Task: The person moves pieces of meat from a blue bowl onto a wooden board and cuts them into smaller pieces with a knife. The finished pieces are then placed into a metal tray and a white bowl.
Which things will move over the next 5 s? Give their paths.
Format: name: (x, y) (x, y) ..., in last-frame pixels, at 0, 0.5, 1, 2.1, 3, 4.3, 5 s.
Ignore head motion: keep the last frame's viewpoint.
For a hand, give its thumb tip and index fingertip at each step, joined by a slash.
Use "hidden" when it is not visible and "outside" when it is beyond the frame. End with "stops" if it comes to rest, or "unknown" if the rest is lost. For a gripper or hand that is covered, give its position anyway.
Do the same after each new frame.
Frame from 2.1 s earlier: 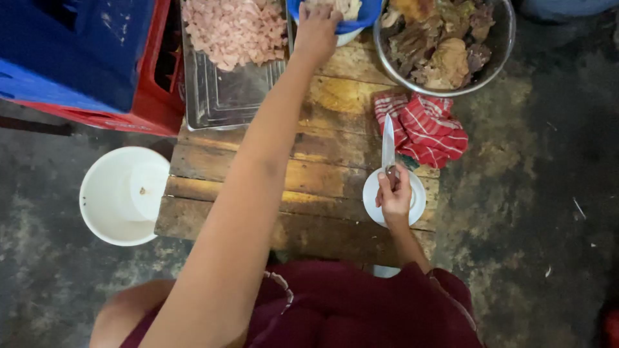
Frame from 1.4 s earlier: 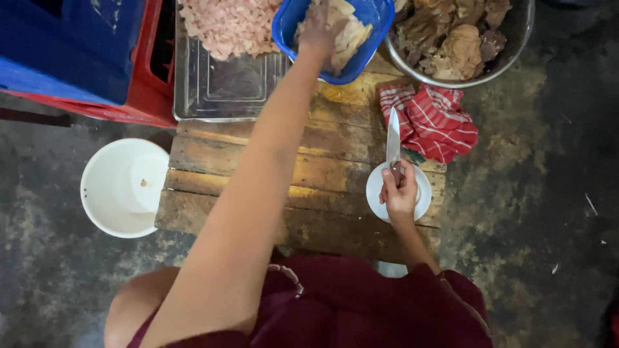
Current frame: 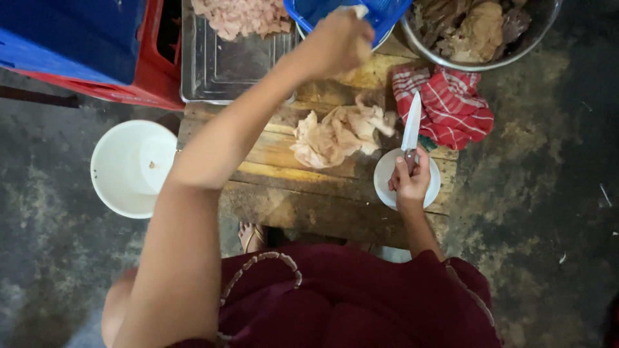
kitchen knife: (412, 132) (409, 135) (413, 133) (367, 143) (345, 172) (328, 157) (313, 146)
large bunch of pale chicken skin: (339, 135) (339, 135) (339, 135) (339, 129) (328, 125) stops
strip of chicken skin: hidden hidden hidden hidden (302, 141) (282, 132) (288, 152)
left hand: (354, 65)/(369, 42) (357, 42)/(357, 25) unknown
right hand: (399, 158)/(409, 147) (398, 162)/(407, 151) (400, 162)/(409, 151) (378, 169)/(379, 156) (349, 184)/(350, 169) (339, 179)/(334, 164) (325, 166)/(319, 147)

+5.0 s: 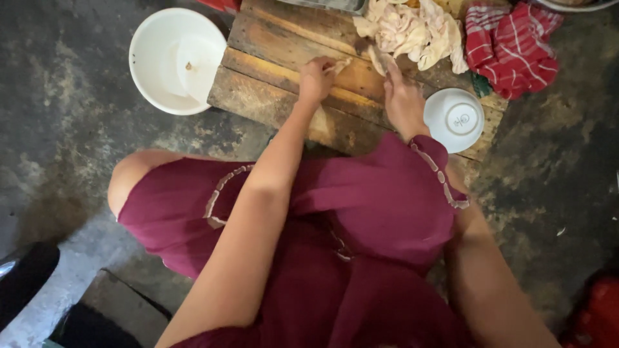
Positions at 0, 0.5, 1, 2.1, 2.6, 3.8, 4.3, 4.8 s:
kitchen knife: (378, 58) (344, 74) (346, 80) (334, 81) (333, 82) (377, 78) (374, 70) (368, 90)
strip of chicken skin: (339, 66) (336, 67) (337, 71) (331, 76) (316, 72) hidden hidden hidden
piece of chicken skin: (377, 61) (379, 66) (379, 66) (379, 66) (379, 66) (353, 61) (353, 69) (351, 76)
left hand: (332, 71)/(333, 61) (332, 73)/(334, 68) (333, 75)/(331, 71) (325, 78)/(324, 73) (315, 70)/(310, 71) (340, 71)/(338, 69) (339, 73)/(338, 65) (338, 69)/(334, 62)
right hand: (383, 85)/(384, 61) (361, 97)/(351, 72) (360, 105)/(356, 84) (358, 105)/(344, 85) (349, 105)/(345, 85) (383, 101)/(385, 79) (380, 93)/(378, 71) (386, 118)/(382, 96)

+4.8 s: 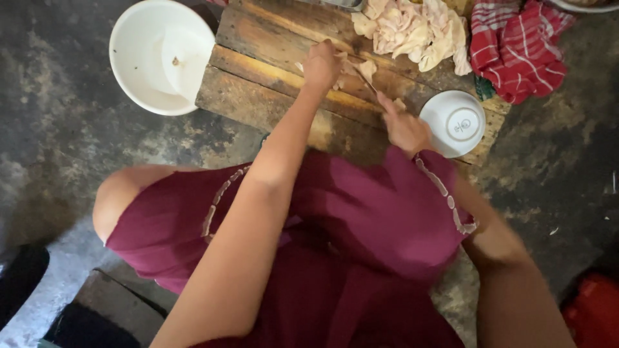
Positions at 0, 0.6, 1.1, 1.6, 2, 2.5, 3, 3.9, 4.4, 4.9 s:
kitchen knife: (368, 83) (364, 66) (349, 65) (363, 85) (341, 58) (338, 70) (340, 64) (383, 87) (376, 76) (378, 70)
piece of chicken skin: (350, 67) (339, 59) (339, 61) (336, 57) (331, 53) (332, 54) (331, 54) hidden hidden hidden
small piece of chicken skin: hidden (365, 49) (365, 51) (365, 51) (365, 51) (365, 51) (365, 51) (361, 56) (354, 56) (360, 47)
left hand: (336, 56)/(332, 49) (330, 55)/(327, 46) (336, 60)/(335, 52) (326, 52)/(324, 52) (325, 56)/(324, 53) (323, 58)/(321, 59) (330, 59)/(323, 54) (360, 63)/(356, 54) (354, 50)/(351, 44) (361, 35)/(356, 36)
right hand: (385, 114)/(382, 90) (369, 92)/(368, 67) (360, 94)/(359, 68) (376, 116)/(376, 93) (354, 89)/(351, 62) (347, 89)/(344, 68) (355, 90)/(352, 67) (390, 123)/(395, 101) (381, 107)/(387, 83) (384, 101)/(391, 76)

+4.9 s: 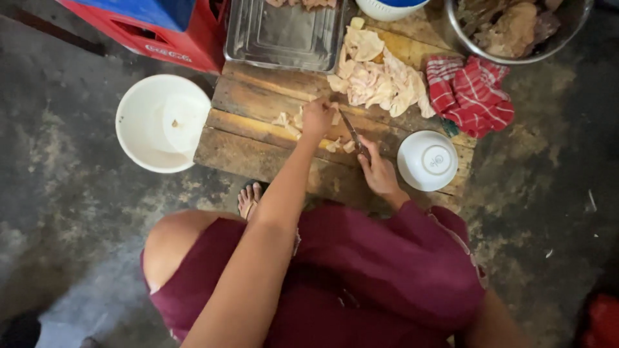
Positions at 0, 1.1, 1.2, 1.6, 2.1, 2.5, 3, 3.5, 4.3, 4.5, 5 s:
kitchen knife: (351, 131) (361, 135) (355, 138) (347, 130) (346, 131) (337, 129) (342, 124) (330, 126) (343, 125) (332, 124) (336, 131)
small piece of chicken skin: (334, 114) (340, 120) (340, 122) (337, 119) (329, 120) (327, 118) (327, 123) (327, 118) (324, 118) (327, 116) (325, 126)
left hand: (334, 105)/(330, 106) (334, 116)/(332, 112) (333, 118)/(331, 117) (330, 118)/(330, 114) (323, 115)/(325, 110) (322, 117)/(321, 115) (325, 116)/(324, 112) (321, 119)/(319, 116) stops
right hand: (361, 156)/(363, 135) (374, 162)/(375, 144) (368, 160)/(367, 140) (354, 153)/(351, 131) (359, 159)/(358, 139) (349, 155)/(347, 135) (352, 150)/(352, 130) (339, 149)/(338, 127) (349, 149)/(348, 128) (345, 146)/(339, 125) (349, 152)/(347, 132)

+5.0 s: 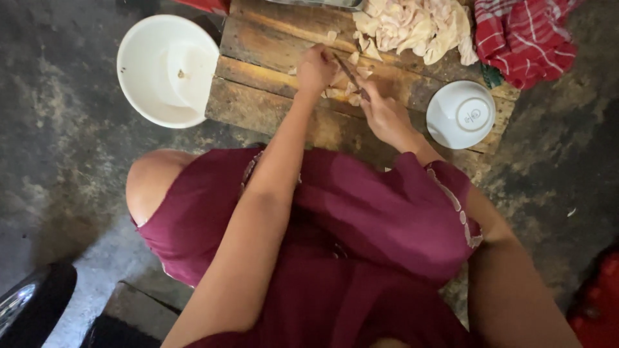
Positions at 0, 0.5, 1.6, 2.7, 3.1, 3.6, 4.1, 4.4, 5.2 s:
kitchen knife: (350, 76) (341, 78) (411, 111) (405, 96) (405, 98) (402, 101) (400, 96) (399, 95) (379, 54)
flap of chicken skin: hidden hidden hidden hidden hidden (350, 23) (343, 59) (351, 51) (364, 62)
left hand: (331, 61)/(328, 57) (324, 58)/(323, 56) (352, 80)/(363, 68) (303, 23)/(296, 19) (302, 99)/(308, 83) (323, 5)/outside (340, 65)/(340, 53) (352, 59)/(350, 52) (374, 64)/(382, 55)
right hand: (364, 102)/(362, 78) (355, 107)/(353, 83) (410, 140)/(422, 123) (399, 124)/(413, 104) (397, 125)/(411, 107) (394, 129)/(409, 109) (392, 123)/(408, 104) (393, 123)/(407, 103) (387, 92)/(402, 54)

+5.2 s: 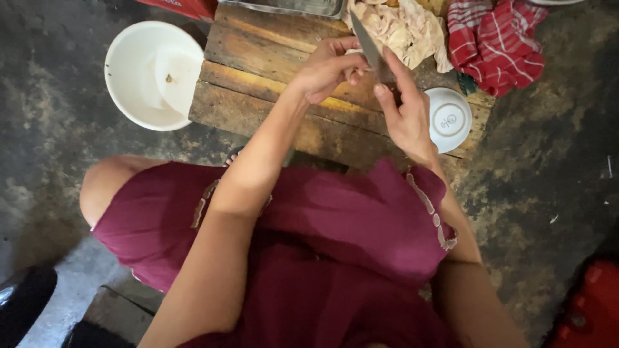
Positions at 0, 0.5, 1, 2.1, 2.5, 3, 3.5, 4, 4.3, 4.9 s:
kitchen knife: (369, 50) (405, 63) (357, 77) (347, 87) (375, 89) (323, 67) (333, 67) (337, 79) (336, 79) (352, 95)
flap of chicken skin: (356, 60) (350, 48) (348, 70) (337, 84) (315, 56) (322, 59) (332, 60) (335, 67) (333, 68) (331, 77)
left hand: (366, 62)/(374, 54) (347, 68)/(353, 57) (340, 67)/(335, 58) (330, 66)/(330, 57) (308, 63)/(305, 57) (318, 68)/(314, 62) (320, 70)/(320, 63) (320, 76)/(321, 70) stops
right hand: (377, 88)/(391, 51) (393, 84)/(403, 64) (364, 107)/(365, 79) (358, 111)/(358, 86) (379, 114)/(386, 91) (340, 95)/(333, 71) (347, 100)/(343, 75) (347, 106)/(347, 82) (347, 106)/(346, 81) (363, 123)/(360, 94)

